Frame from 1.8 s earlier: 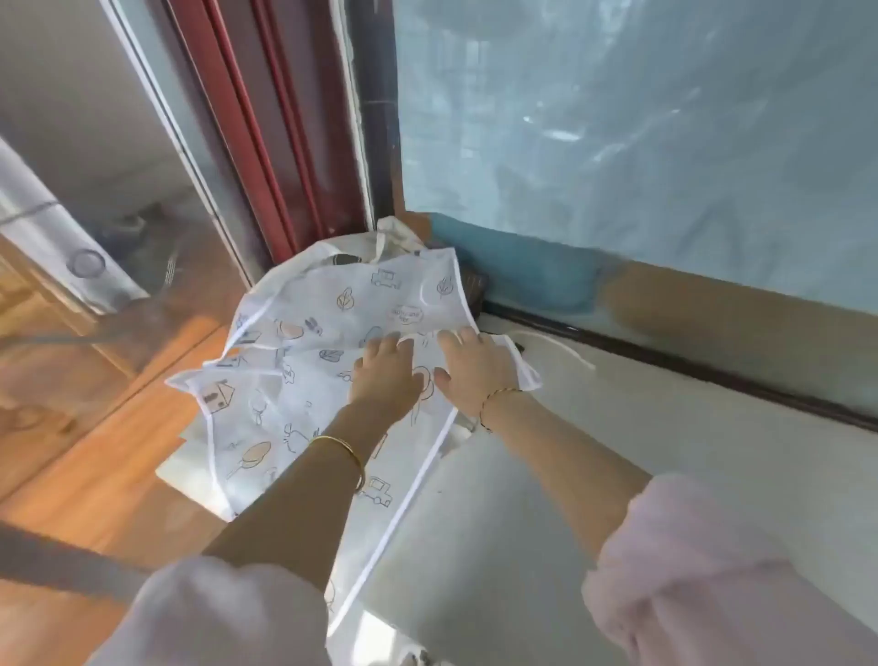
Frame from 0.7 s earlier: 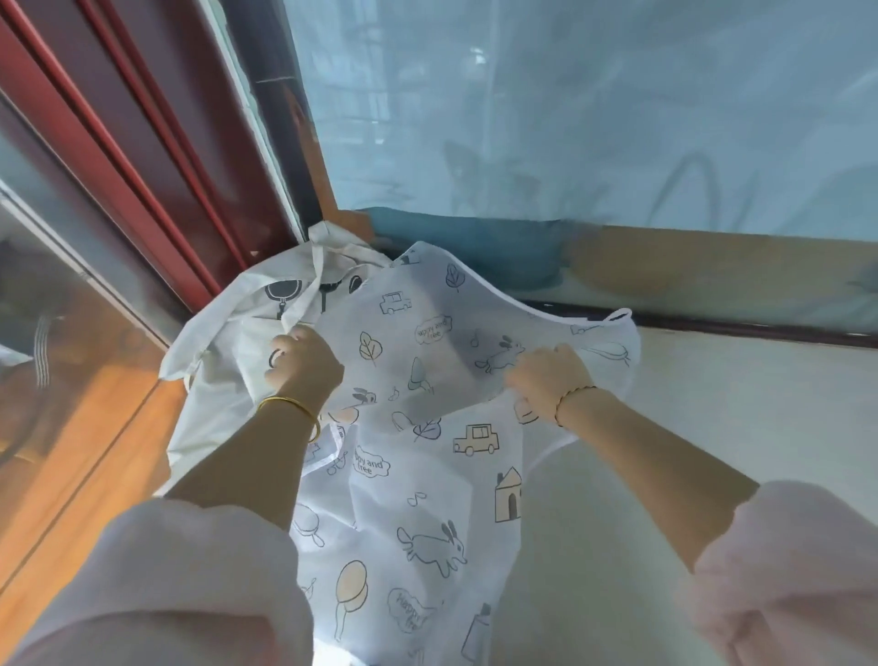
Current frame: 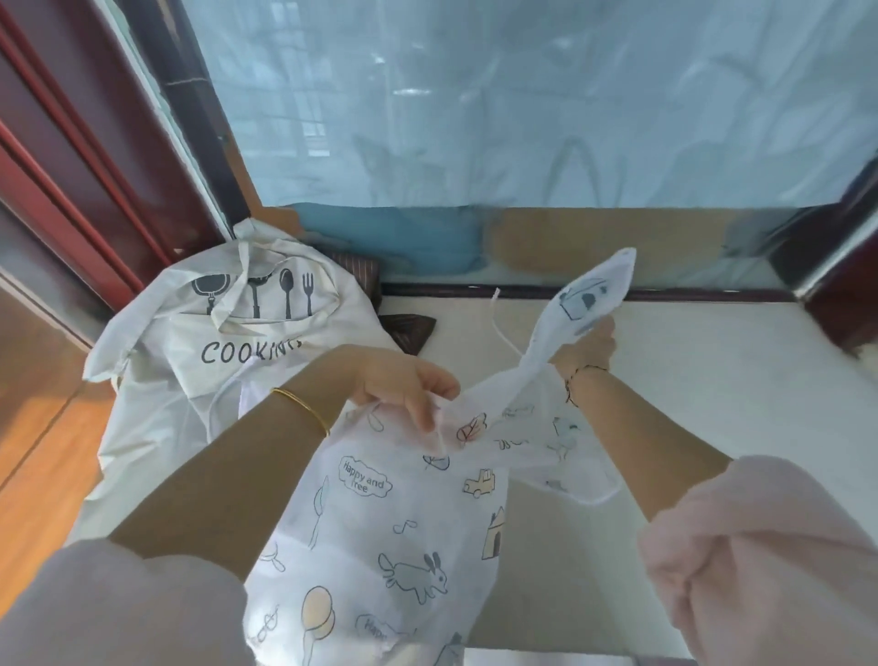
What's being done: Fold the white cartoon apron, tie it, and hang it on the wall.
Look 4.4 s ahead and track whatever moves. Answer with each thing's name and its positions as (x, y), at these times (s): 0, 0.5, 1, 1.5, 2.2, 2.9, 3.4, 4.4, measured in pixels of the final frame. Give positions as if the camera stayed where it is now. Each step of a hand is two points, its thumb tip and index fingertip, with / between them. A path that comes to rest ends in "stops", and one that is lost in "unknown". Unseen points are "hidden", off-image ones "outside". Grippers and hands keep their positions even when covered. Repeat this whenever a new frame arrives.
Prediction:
white cartoon-print apron: (405, 501) outside outside outside outside outside (763, 525) (651, 456)
left hand: (425, 435)/(441, 418) outside/(641, 644) outside outside outside (399, 551)/(411, 543) (750, 303)/(729, 309) (617, 462)/(605, 398)
right hand: (550, 346)/(602, 315) (751, 487)/(763, 494) (856, 601)/outside outside outside (764, 631)/(758, 608) outside (656, 467)/(660, 420)

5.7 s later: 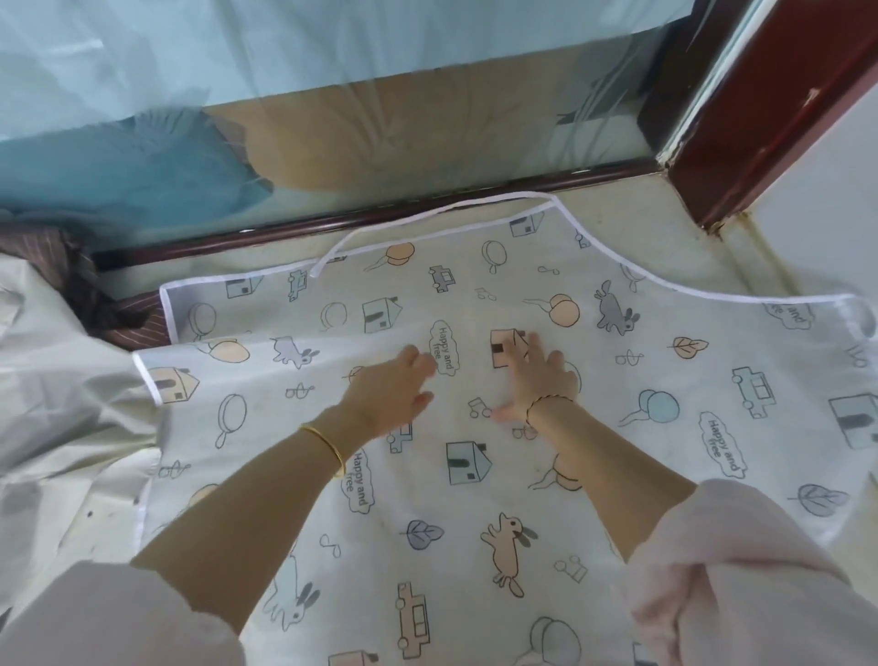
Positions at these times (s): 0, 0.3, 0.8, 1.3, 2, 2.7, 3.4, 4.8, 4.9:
white cartoon-print apron: (466, 426) (468, 441) (472, 529) (474, 556) (490, 637) (387, 364) (394, 431) (417, 395) (418, 395)
left hand: (431, 388)/(429, 363) (429, 445)/(427, 394) outside/(493, 661) outside outside (309, 286)/(323, 272) (282, 418)/(265, 369) (135, 473)/(105, 480) (134, 496)/(125, 516)
right hand: (494, 414)/(511, 337) (507, 437)/(498, 412) (555, 641)/(535, 631) outside (658, 643)/(657, 615) (427, 289)/(410, 235) (407, 372)/(398, 346) (402, 518)/(419, 470) (436, 516)/(421, 465)

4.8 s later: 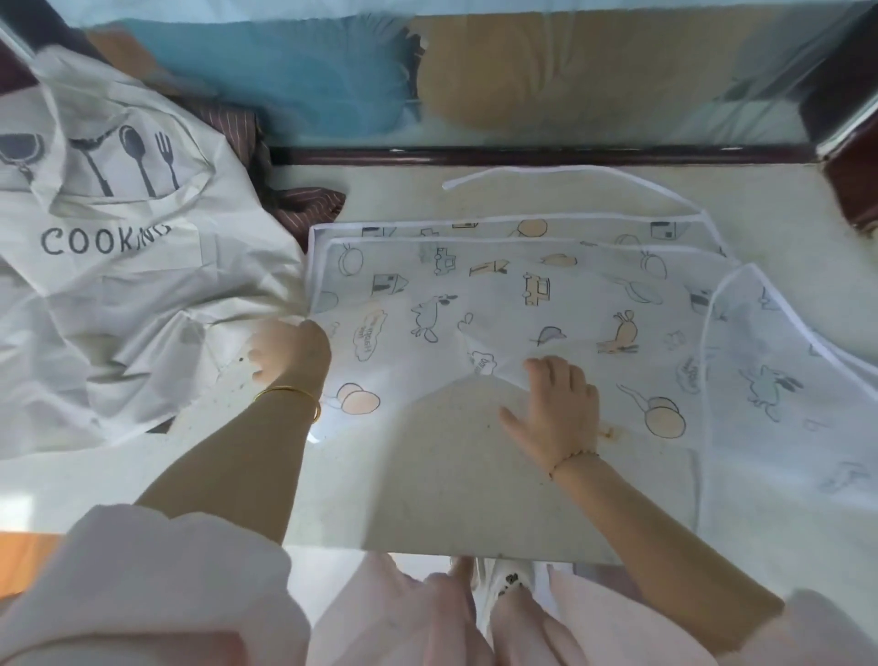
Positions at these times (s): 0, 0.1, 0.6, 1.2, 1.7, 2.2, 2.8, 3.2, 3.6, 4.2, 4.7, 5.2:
white cartoon-print apron: (549, 316) (549, 317) (555, 340) (523, 365) (507, 353) (522, 345) (580, 361) (600, 357) (592, 363) (587, 355) (566, 352) (588, 361)
left hand: (294, 329)/(265, 330) (290, 347)/(272, 366) (264, 377)/(256, 366) (376, 270)/(375, 251) (397, 261)/(390, 254) (378, 233)/(390, 215) (691, 283)/(644, 268) (659, 189)/(661, 197) (666, 247)/(648, 223) (661, 242)/(651, 247) (578, 243)/(586, 233) (633, 278)/(621, 258)
right hand: (511, 423)/(534, 385) (538, 430)/(537, 381) (593, 410)/(583, 407) (509, 274)/(509, 266) (498, 261)/(507, 253) (497, 238)/(498, 217) (707, 307)/(709, 275) (693, 325)/(699, 281) (704, 306)/(697, 291) (707, 248)/(708, 258) (699, 241)/(702, 251) (703, 307)/(701, 281)

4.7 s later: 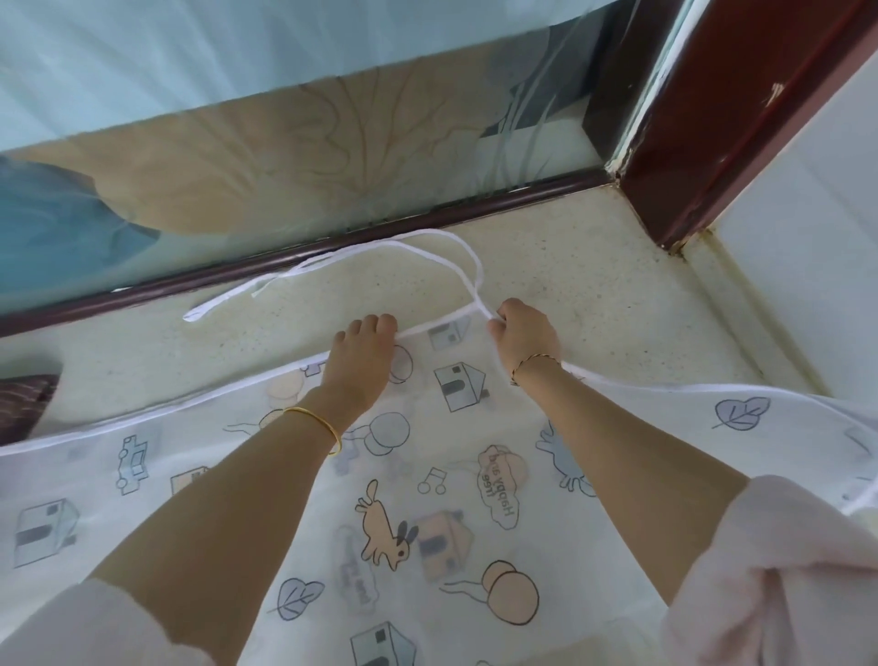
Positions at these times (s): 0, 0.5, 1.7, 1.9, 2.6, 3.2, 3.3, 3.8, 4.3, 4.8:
white cartoon-print apron: (384, 501) (408, 510) (453, 487) (466, 482) (487, 486) (458, 471) (459, 471) (460, 477) (460, 475) (447, 472)
left hand: (373, 349)/(381, 333) (439, 382)/(428, 353) (648, 450)/(731, 425) (652, 455)/(739, 426) (740, 460)/(731, 426) (730, 480)/(736, 419) (725, 486)/(734, 421) (725, 523)/(738, 428) (722, 492)/(735, 415) (713, 480)/(725, 414)
right hand: (503, 314)/(509, 326) (523, 400)/(515, 365) outside outside outside (864, 505)/(853, 493) outside/(868, 495) outside/(875, 518) outside (848, 520)/(838, 542)

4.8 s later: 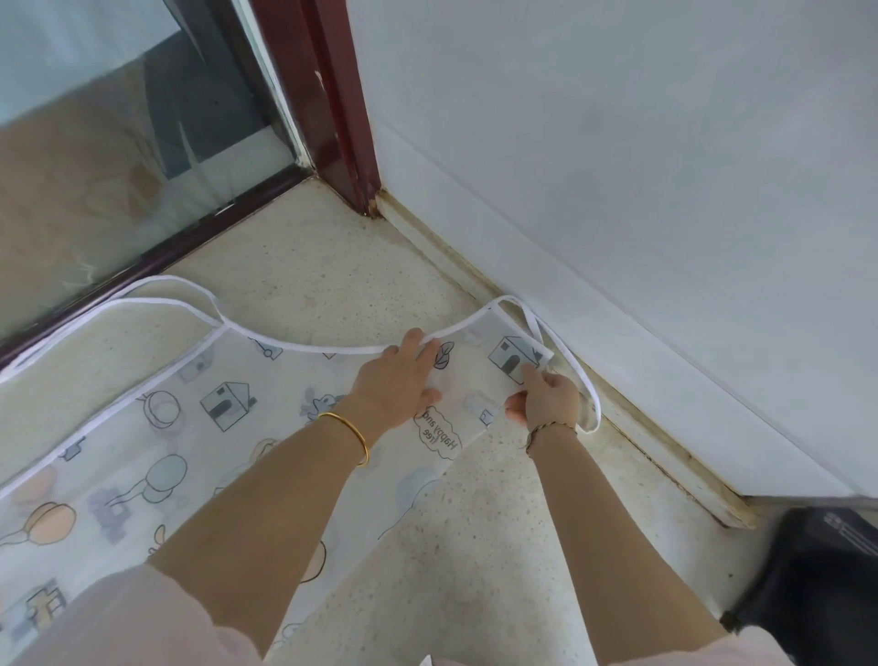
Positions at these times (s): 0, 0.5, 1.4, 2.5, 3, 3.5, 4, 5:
white cartoon-print apron: (192, 488) (200, 484) (207, 487) (166, 496) (170, 504) (220, 526) (188, 547) (124, 520)
left hand: (440, 384)/(434, 330) (487, 377)/(496, 324) (488, 395)/(497, 320) (410, 379)/(412, 362) (388, 387)/(389, 381) (204, 395)/(203, 367) (103, 447)/(72, 425) outside
right hand: (527, 367)/(526, 386) (581, 410)/(603, 387) (582, 415)/(586, 412) (439, 352)/(440, 325) (469, 345)/(476, 323) (379, 342)/(362, 320) (193, 380)/(146, 355) (119, 462)/(72, 465)

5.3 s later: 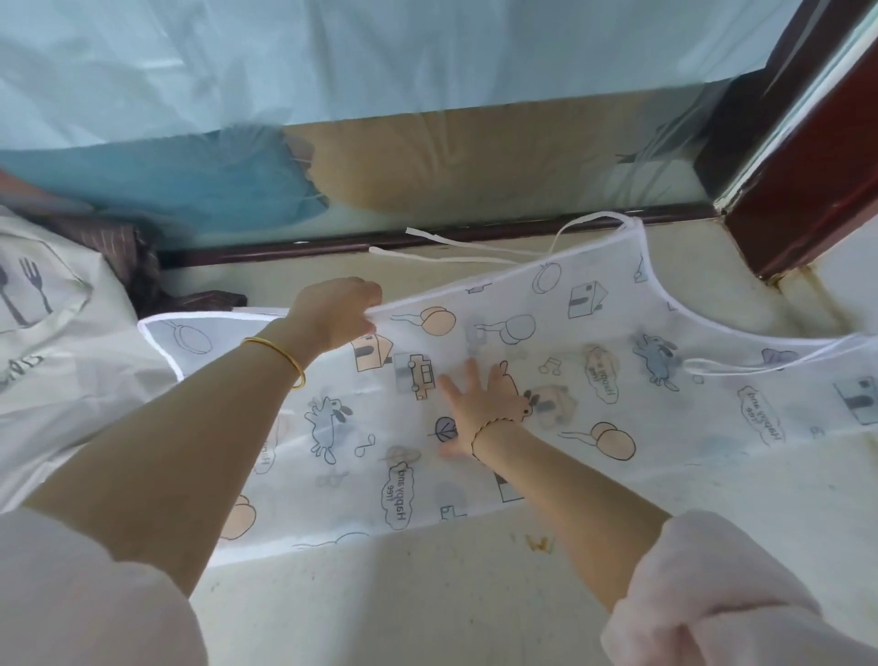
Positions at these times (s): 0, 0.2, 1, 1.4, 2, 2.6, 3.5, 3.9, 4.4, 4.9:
white cartoon-print apron: (494, 398) (498, 405) (462, 408) (445, 409) (433, 413) (443, 406) (446, 437) (478, 476) (492, 439) (474, 435)
left hand: (368, 316)/(370, 302) (307, 342)/(320, 336) (214, 336)/(212, 330) (201, 358)/(204, 345) (193, 362)/(203, 349) (209, 349)/(223, 336) (199, 425)/(222, 432) (240, 529)/(271, 507) (273, 483)/(296, 457) (192, 547)/(219, 521)
right hand: (440, 449)/(444, 375) (445, 452)/(443, 370) (330, 492)/(308, 409) (281, 470)/(255, 444) (261, 482)/(214, 442) (280, 441)/(229, 392) (373, 393)/(350, 380) (406, 584)/(375, 554) (374, 482)/(384, 444) (425, 511)/(399, 486)

